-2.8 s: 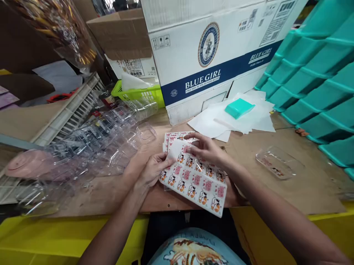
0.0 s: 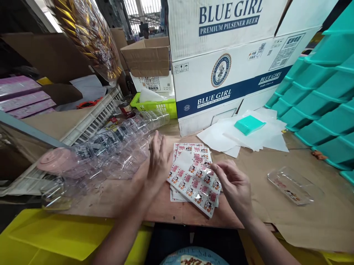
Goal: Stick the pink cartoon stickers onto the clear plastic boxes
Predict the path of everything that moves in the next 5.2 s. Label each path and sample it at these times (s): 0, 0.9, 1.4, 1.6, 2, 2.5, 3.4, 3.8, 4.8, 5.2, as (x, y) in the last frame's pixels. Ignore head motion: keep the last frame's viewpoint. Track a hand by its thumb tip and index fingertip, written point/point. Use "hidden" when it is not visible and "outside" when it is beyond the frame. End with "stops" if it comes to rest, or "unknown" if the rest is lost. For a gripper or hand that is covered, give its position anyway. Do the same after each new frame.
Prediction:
pink cartoon sticker sheet: (195, 182) (195, 182) (195, 182) (195, 182) (195, 182) (195, 182) (195, 182) (198, 181) (186, 182) (189, 182)
clear plastic box: (159, 146) (188, 165) (187, 172) (187, 171) (186, 171) (186, 170) (189, 171) (272, 171) (263, 172) (263, 172)
pink cartoon sticker: (207, 166) (199, 156) (191, 173) (190, 173) (189, 172) (189, 172) (190, 174) hidden hidden hidden
left hand: (177, 153)/(171, 139) (188, 169)/(191, 164) (195, 179)/(196, 171) (195, 178)/(196, 171) (194, 178)/(194, 172) (193, 179)/(193, 172) (188, 171)/(193, 169) (193, 168)/(186, 153) (177, 169)/(180, 168) (178, 173)/(182, 171)
right hand: (211, 168)/(209, 170) (219, 181)/(209, 165) (210, 188)/(201, 175) (207, 188)/(199, 174) (204, 187)/(197, 175) (199, 186)/(196, 179) (205, 193)/(201, 169) (263, 175)/(277, 160) (179, 168)/(177, 166) (180, 165)/(180, 169)

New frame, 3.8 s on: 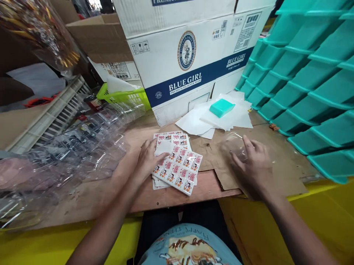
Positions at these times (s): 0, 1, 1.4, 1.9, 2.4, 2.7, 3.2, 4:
pink cartoon sticker sheet: (177, 166) (163, 169) (165, 169) (163, 160) (163, 163) (163, 169) (163, 169) (145, 165)
left hand: (171, 155)/(164, 142) (154, 159)/(157, 157) (155, 162)/(159, 160) (153, 160)/(155, 159) (156, 161)/(157, 159) (156, 161)/(157, 160) (155, 160)/(155, 158) (163, 162)/(167, 150)
right hand: (230, 150)/(241, 135) (155, 157)/(154, 156) (157, 155)/(157, 158) (158, 155)/(156, 154) (161, 150)/(161, 154) (157, 157)/(156, 160) (156, 157)/(156, 159) (163, 156)/(158, 154)

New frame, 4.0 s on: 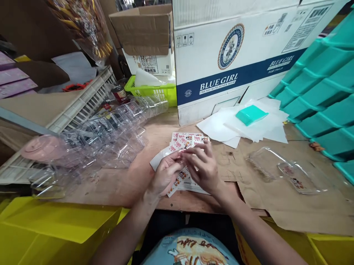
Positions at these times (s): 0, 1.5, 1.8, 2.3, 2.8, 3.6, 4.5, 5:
pink cartoon sticker sheet: (173, 166) (201, 160) (197, 150) (198, 122) stops
clear plastic box: hidden hidden hidden hidden (158, 99) (199, 142) (220, 150) (208, 160)
stack of clear plastic boxes: (145, 109) (145, 109) (145, 109) (145, 109) (137, 111) (152, 128) (159, 128) (162, 129)
pink cartoon sticker: (180, 157) (247, 106) (245, 117) (219, 117) (203, 130) (233, 111) (257, 124) (227, 130)
left hand: (187, 166)/(192, 153) (192, 173)/(194, 174) (193, 165)/(196, 161) (179, 132)/(178, 119) (172, 114)/(162, 94) (167, 139)/(170, 108) unknown
right hand: (188, 160)/(184, 156) (224, 140)/(253, 115) (226, 149)/(249, 125) (210, 147)/(220, 126) (200, 161)/(210, 137) (196, 148)/(230, 119) (220, 159)/(252, 132) (220, 166)/(229, 134)

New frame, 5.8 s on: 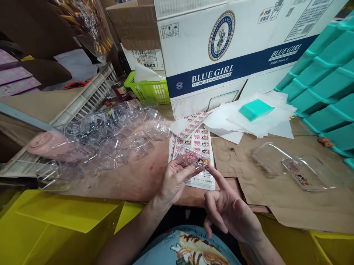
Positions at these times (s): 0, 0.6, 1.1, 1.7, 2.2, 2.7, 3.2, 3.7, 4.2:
pink cartoon sticker sheet: (189, 124) (189, 124) (189, 124) (189, 124) (189, 124) (189, 124) (189, 124) (184, 124) (204, 157)
clear plastic box: (191, 160) (191, 157) (190, 157) (189, 157) (188, 156) (195, 159) (285, 155) stops
left hand: (197, 167)/(196, 161) (198, 165)/(199, 157) (197, 166)/(197, 159) (195, 165)/(194, 158) (189, 156)/(194, 157) (200, 161)/(207, 161) (193, 140)/(192, 130) (193, 155)/(193, 147) (192, 151)/(193, 148)
right hand: (239, 200)/(206, 166) (229, 195)/(203, 166) (224, 191)/(202, 164) (218, 189)/(201, 164) (203, 190)/(201, 164) (209, 187)/(218, 161) (271, 162)/(282, 148) (191, 122)/(184, 120) (197, 147)/(197, 136)

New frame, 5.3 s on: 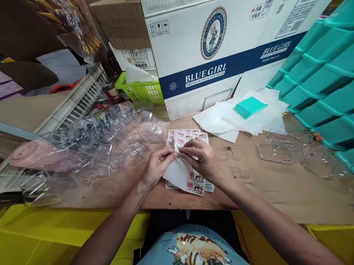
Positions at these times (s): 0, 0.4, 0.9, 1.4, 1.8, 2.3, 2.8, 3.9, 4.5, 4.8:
pink cartoon sticker sheet: (185, 172) (189, 173) (185, 178) (176, 175) stops
clear plastic box: hidden hidden hidden (148, 128) (154, 129) (187, 142) (184, 158) (190, 162) (189, 161) (187, 158)
clear plastic box: hidden hidden hidden hidden hidden (152, 132) (156, 140) stops
stack of clear plastic boxes: (151, 127) (151, 127) (151, 127) (138, 124) (131, 122) stops
pink cartoon sticker: hidden (186, 147) (182, 150) (198, 109) (184, 103) (217, 102) (203, 149) (193, 163) (191, 163) (189, 160)
left hand: (178, 155)/(180, 155) (180, 157)/(181, 157) (170, 138)/(190, 143) (162, 134)/(151, 112) (150, 130)/(146, 112) (160, 141)/(163, 118) (188, 165)/(188, 154) (194, 170)/(196, 163) (188, 160)/(192, 160) (193, 161)/(196, 156)
right hand: (181, 153)/(178, 151) (189, 143)/(188, 148) (190, 157)/(187, 147) (198, 134)/(201, 118) (169, 147)/(184, 115) (177, 150)/(214, 113) (264, 186)/(212, 153) (228, 182)/(202, 167) (218, 183)/(200, 165) (198, 191)/(211, 158)

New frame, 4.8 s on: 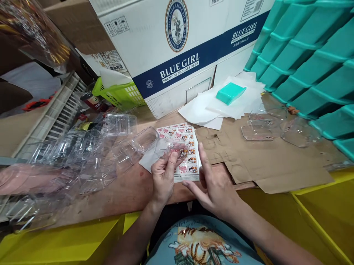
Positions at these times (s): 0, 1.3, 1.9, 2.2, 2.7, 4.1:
pink cartoon sticker sheet: (163, 149) (165, 160) (182, 164) (184, 164) (190, 167) (176, 168)
clear plastic box: (173, 152) (246, 136) stops
pink cartoon sticker: (177, 154) hidden (244, 143) stops
pink cartoon sticker: hidden hidden (184, 133) (187, 132) (181, 141) (191, 107)
left hand: (177, 154)/(180, 149) (182, 141)/(179, 125) (179, 141)/(176, 134) (178, 145)/(175, 143) (178, 146)/(180, 144) (148, 134)/(150, 136)
right hand: (186, 181)/(195, 148) (213, 141)/(210, 128) (193, 141)/(191, 130) (190, 133)/(190, 132) (178, 142)/(177, 144) (181, 143)/(192, 114)

